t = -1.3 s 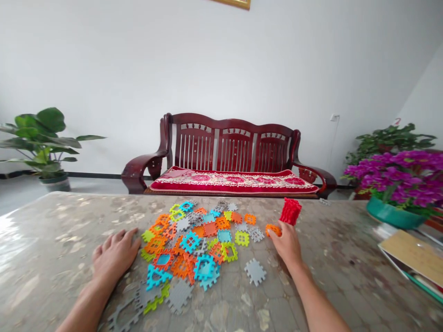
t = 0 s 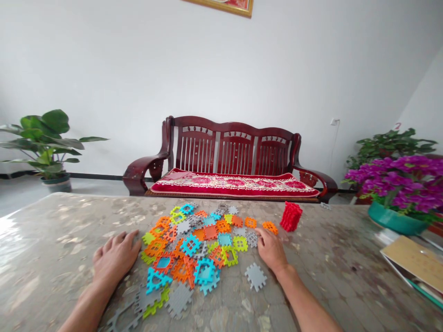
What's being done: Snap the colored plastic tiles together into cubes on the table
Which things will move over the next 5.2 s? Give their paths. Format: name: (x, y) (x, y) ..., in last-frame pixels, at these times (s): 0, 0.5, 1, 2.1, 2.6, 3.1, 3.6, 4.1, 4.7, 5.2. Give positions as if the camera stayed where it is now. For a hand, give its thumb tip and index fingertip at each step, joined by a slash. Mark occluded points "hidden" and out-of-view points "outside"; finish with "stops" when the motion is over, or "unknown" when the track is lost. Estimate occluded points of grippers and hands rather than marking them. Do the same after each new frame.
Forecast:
orange square tile: (251, 222) (251, 222) (251, 222) (247, 227) (246, 227) (269, 223) (269, 225) (265, 224) (255, 224) (255, 224)
right hand: (263, 238)/(253, 231) (252, 227)/(248, 220) (252, 227)/(249, 219) (245, 229)/(251, 222) (244, 230)/(251, 218) (269, 227)/(275, 213) (269, 229)/(278, 215) (267, 229)/(274, 218) (252, 224)/(251, 216) (227, 232)/(222, 229)

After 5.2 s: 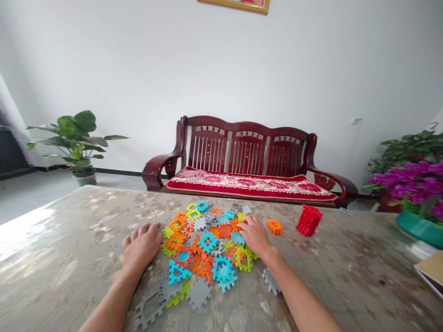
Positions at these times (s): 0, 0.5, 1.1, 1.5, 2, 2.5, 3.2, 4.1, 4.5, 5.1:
orange square tile: (235, 224) (235, 224) (235, 224) (236, 225) (259, 237) (259, 235) (275, 222) stops
right hand: (242, 231)/(237, 228) (241, 232)/(238, 230) (237, 229)/(234, 222) (241, 225)/(235, 223) (264, 229)/(258, 221) (259, 240)/(262, 225) (277, 225)/(283, 216) (273, 228)/(285, 216) (273, 226)/(280, 215) (240, 231)/(237, 231)

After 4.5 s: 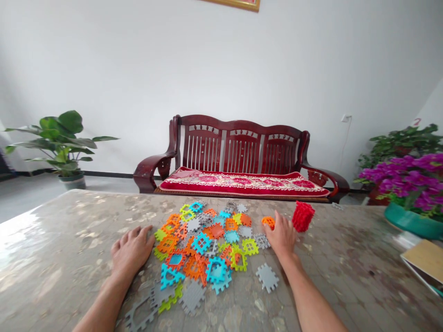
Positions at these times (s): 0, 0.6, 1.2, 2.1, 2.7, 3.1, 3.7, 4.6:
orange cutout tile: (231, 224) (231, 224) (230, 224) (230, 224) (257, 221) (254, 232) (259, 222) (270, 221)
left hand: (152, 234)/(150, 228) (151, 234)/(150, 228) (151, 235)/(150, 228) (151, 234)/(150, 228) (152, 234)/(150, 227) (152, 234)/(150, 228) (152, 234)/(150, 228) (133, 240)/(142, 225)
right hand: (268, 224)/(274, 213) (235, 230)/(232, 231) (236, 229)/(234, 232) (237, 227)/(233, 228) (261, 222)/(257, 224) (258, 228)/(255, 222) (257, 227)/(262, 216) (253, 227)/(249, 225)

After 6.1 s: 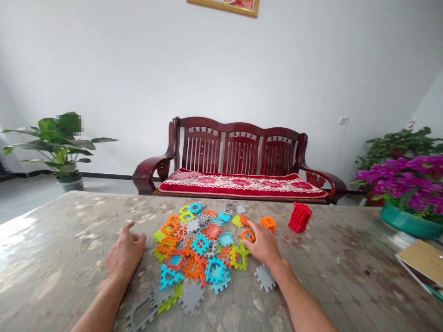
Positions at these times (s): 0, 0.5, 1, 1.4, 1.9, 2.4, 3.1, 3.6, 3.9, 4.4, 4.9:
orange frame tile: (247, 235) (248, 235) (264, 221) (269, 220) stops
orange lattice tile: (192, 269) (192, 269) (192, 269) (192, 269) (192, 269) (192, 269) (192, 269) (193, 269) (192, 267) (200, 246) (231, 240)
left hand: (144, 232)/(133, 224) (143, 232)/(140, 240) (135, 240)/(137, 234) (135, 244)/(139, 235) (136, 245)/(141, 234) stops
right hand: (246, 240)/(246, 223) (249, 239)/(249, 222) (263, 225)/(268, 210) (270, 222)/(278, 210) (270, 222)/(276, 211) (230, 259)/(221, 246) (201, 285)/(193, 267) (202, 272)/(195, 267) (197, 279)/(197, 274) (206, 250)/(206, 257) (244, 226)/(239, 228)

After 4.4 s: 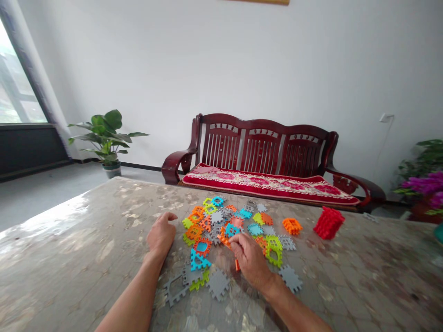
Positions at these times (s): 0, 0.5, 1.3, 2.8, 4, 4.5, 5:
orange lattice tile: (226, 237) (253, 236) (253, 229) (292, 222) stops
right hand: (231, 242)/(230, 248) (266, 223)/(260, 225) (255, 234)/(254, 220) (289, 228)/(304, 217) (278, 228)/(272, 230) (270, 230)/(264, 231) (267, 231)/(263, 234)

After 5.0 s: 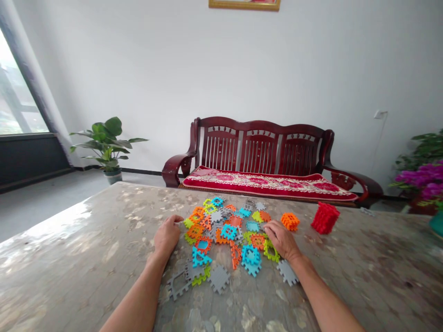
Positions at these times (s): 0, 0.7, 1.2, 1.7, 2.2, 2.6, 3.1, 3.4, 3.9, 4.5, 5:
orange window tile: (221, 237) (221, 237) (222, 230) (223, 239) (229, 226) (259, 212) (264, 217) (264, 217) (291, 213) (288, 216) (289, 217)
blue window tile: (228, 231) (228, 231) (229, 228) (240, 228) hidden hidden hidden hidden hidden hidden hidden
left hand: (174, 225)/(181, 221) (184, 225)/(191, 217) (194, 224)/(201, 216) (188, 224)/(195, 215) (188, 225)/(195, 216) (188, 225)/(195, 216) (187, 226)/(194, 217) (188, 225)/(194, 217) (188, 226)/(194, 218) (188, 226)/(194, 218) (195, 232)/(195, 225)
right hand: (266, 228)/(262, 231) (249, 231)/(242, 224) (231, 234)/(227, 225) (234, 230)/(231, 222) (233, 230)/(229, 231) (261, 214)/(258, 207) (265, 221)/(267, 211) (264, 223)/(265, 212) (290, 214)/(295, 209) (289, 214)/(293, 207) (251, 225)/(246, 222)

